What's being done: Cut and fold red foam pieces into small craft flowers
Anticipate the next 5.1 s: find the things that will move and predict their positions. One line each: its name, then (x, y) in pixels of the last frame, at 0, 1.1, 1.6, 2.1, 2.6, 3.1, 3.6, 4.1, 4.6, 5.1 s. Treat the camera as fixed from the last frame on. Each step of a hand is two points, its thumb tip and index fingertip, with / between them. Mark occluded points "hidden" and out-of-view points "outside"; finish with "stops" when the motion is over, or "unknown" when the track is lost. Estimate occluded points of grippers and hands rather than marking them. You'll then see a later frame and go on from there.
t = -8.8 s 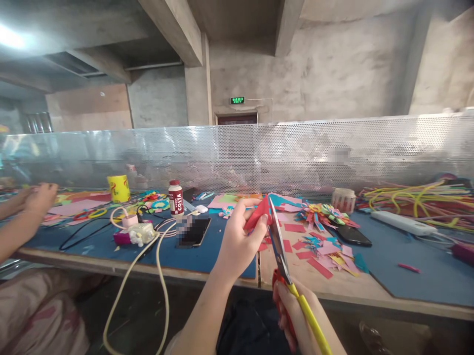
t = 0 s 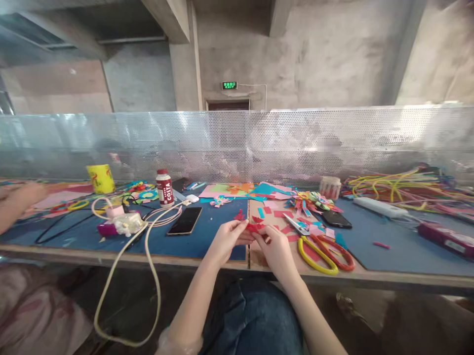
left hand: (249, 220)/(252, 229) (251, 229)/(253, 226) (252, 231)/(253, 227) (249, 230)/(255, 228) (252, 233)/(250, 223) (255, 231)/(254, 234) (256, 235)/(256, 233) (257, 242)/(255, 233) stops
right hand: (256, 231)/(257, 239) (260, 232)/(256, 230) (260, 232)/(258, 230) (263, 233)/(259, 229) (259, 232)/(255, 231) (260, 230)/(258, 229) (258, 231)/(253, 230) stops

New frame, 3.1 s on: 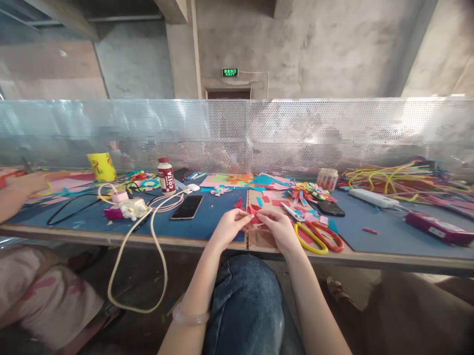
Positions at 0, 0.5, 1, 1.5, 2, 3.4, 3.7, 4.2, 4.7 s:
left hand: (254, 216)/(252, 219) (254, 219)/(255, 218) (255, 226)/(253, 218) (254, 224)/(252, 218) (254, 224)/(252, 218) (250, 223)/(249, 216) (249, 222)/(249, 216) (246, 220)/(247, 213) (249, 226)/(251, 209)
right hand: (258, 215)/(256, 214) (256, 216)/(251, 215) (257, 216)/(254, 215) (257, 218)/(253, 217) (256, 217)/(253, 217) (253, 221)/(250, 219) (251, 225)/(249, 220) (254, 226)/(248, 218) (253, 222)/(249, 222)

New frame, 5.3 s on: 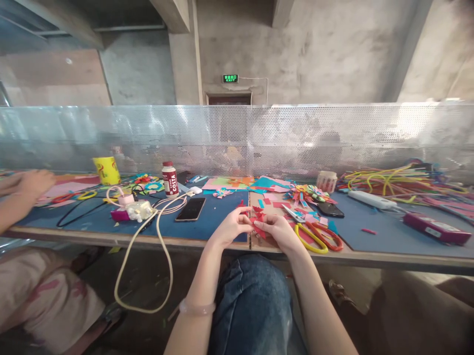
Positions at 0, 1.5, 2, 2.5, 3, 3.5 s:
left hand: (254, 229)/(254, 210) (254, 231)/(255, 211) (256, 228)/(257, 215) (259, 220)/(258, 222) (261, 225)/(262, 225) (256, 216)/(254, 220)
right hand: (256, 222)/(259, 229) (270, 207)/(260, 215) (262, 214)/(257, 219) (263, 213)/(258, 217) (263, 214)/(257, 217) (256, 225)/(255, 210)

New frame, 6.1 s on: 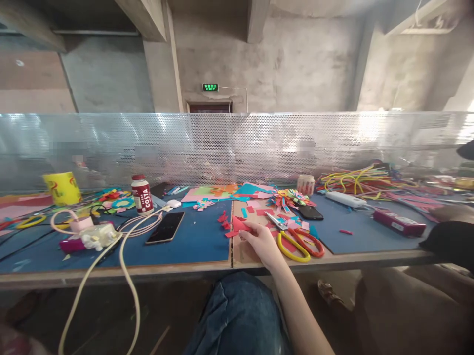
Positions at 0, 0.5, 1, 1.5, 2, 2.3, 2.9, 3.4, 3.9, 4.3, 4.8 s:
right hand: (242, 231)/(237, 225) (242, 231)/(237, 226) (244, 226)/(238, 224) (243, 228)/(237, 224) (248, 223)/(242, 227) (250, 224)/(247, 220) (248, 229)/(243, 225) stops

